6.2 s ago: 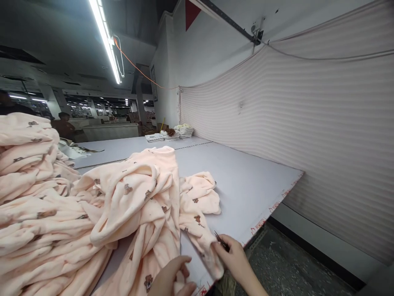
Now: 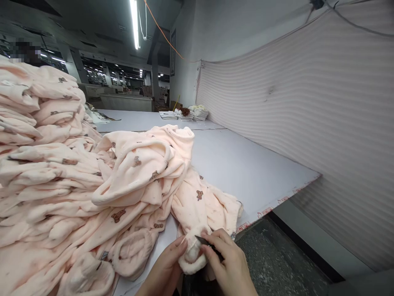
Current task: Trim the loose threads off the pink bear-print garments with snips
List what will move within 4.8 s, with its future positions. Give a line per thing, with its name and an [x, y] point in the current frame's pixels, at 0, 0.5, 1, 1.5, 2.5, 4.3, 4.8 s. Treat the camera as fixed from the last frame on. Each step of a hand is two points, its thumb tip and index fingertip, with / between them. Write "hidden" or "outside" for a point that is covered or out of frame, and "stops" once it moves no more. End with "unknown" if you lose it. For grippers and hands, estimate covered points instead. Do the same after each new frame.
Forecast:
black thread snips: [209, 246] [244, 214] [236, 224] [219, 243] [209, 242] [234, 231] [219, 223]
left hand: [190, 239]/[201, 231] [185, 228]/[181, 240] [206, 234]/[207, 228] [185, 243]/[186, 226] [183, 247]/[188, 232] unknown
right hand: [206, 248]/[199, 238] [242, 216]/[239, 204] [227, 222]/[224, 222] [215, 247]/[211, 234] [209, 245]/[203, 235] [227, 235]/[223, 228] [213, 224]/[208, 222]

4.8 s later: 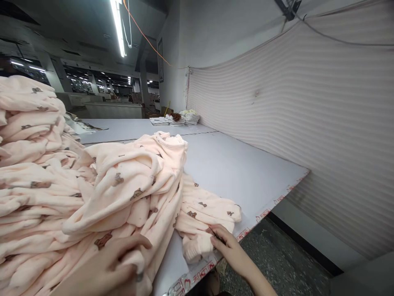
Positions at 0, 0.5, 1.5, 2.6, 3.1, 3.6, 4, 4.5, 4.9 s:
black thread snips: [217, 236] [205, 244] [205, 244] [247, 227] [241, 232] [231, 238] [230, 227] [229, 233] [232, 233]
bunch of pink bear-print garments: [154, 207] [155, 207] [159, 206] [158, 197] [169, 195] [162, 200] stops
left hand: [138, 258]/[147, 240] [185, 251]/[188, 242] [186, 251]/[194, 238] unknown
right hand: [211, 238]/[205, 236] [203, 251]/[201, 236] [200, 245]/[195, 238] [245, 229]/[242, 221] unknown

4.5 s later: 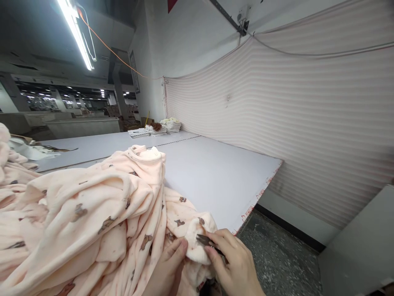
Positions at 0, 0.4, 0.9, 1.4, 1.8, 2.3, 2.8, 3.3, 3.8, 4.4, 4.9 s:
black thread snips: [210, 244] [213, 243] [204, 238] [216, 227] [212, 234] [208, 241] [210, 235] [211, 239] [217, 234] [223, 221] [214, 240]
bunch of pink bear-print garments: [135, 225] [136, 225] [137, 219] [137, 218] [138, 215] [139, 216] [139, 215] [140, 215] [140, 214] [139, 220] [134, 225]
left hand: [190, 238]/[198, 233] [194, 248]/[198, 231] [193, 236]/[197, 223] [188, 224]/[200, 215] [192, 227]/[202, 218] [195, 227]/[203, 223] [192, 227]/[200, 220] [195, 230]/[203, 225] [195, 224]/[201, 218] [182, 287]/[187, 279] [189, 250]/[190, 240]
right hand: [211, 247]/[204, 236] [210, 242]/[203, 234] [211, 243]/[205, 230] [213, 226]/[208, 222] [208, 233]/[202, 230] [209, 244]/[204, 234] [210, 237]/[204, 230] [209, 241]/[203, 232] [217, 233]/[211, 230] [218, 223]/[218, 231] [212, 245]/[208, 231]

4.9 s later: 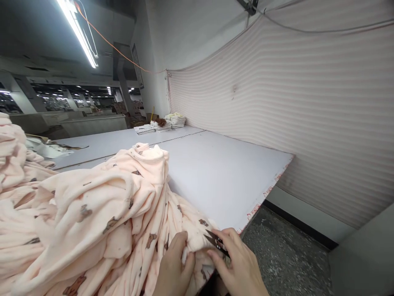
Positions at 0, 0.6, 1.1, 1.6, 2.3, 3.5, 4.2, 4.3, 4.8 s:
black thread snips: [217, 243] [204, 245] [201, 243] [208, 228] [208, 242] [228, 226] [219, 224] [222, 234] [203, 241]
left hand: [191, 251]/[193, 241] [185, 244]/[184, 234] [188, 245]/[187, 235] [187, 244]/[194, 247] [186, 239]/[194, 238] [188, 278]/[193, 276] [197, 244]/[195, 237] [193, 247]/[193, 236] [190, 255]/[195, 237]
right hand: [215, 247]/[211, 233] [201, 248]/[195, 237] [197, 243]/[192, 237] [207, 230]/[205, 231] [201, 242]/[196, 239] [222, 227]/[222, 231] [215, 222]/[212, 230] [215, 234]/[215, 229] [205, 242]/[202, 243]

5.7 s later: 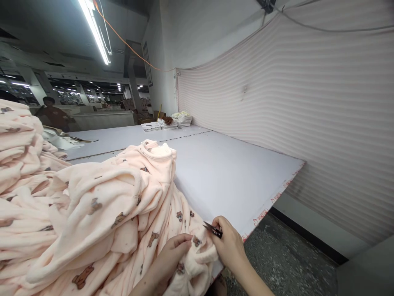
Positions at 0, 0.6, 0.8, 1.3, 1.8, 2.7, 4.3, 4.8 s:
black thread snips: [214, 230] [210, 244] [210, 242] [223, 231] [222, 239] [256, 227] [214, 227] hidden
bunch of pink bear-print garments: [143, 224] [143, 224] [142, 224] [145, 223] [145, 226] [144, 233] [132, 235] [135, 169]
left hand: [195, 243]/[197, 243] [193, 247]/[195, 240] [192, 246]/[196, 238] [196, 243]/[201, 240] [190, 233]/[197, 225] [233, 261]/[226, 224] [47, 203]/[51, 196] [151, 173]/[143, 170]
right hand: [213, 230]/[212, 229] [205, 247]/[200, 238] [207, 243]/[200, 238] [212, 232]/[217, 233] [218, 236]/[215, 236] [248, 224]/[245, 216] [206, 224]/[198, 216] unknown

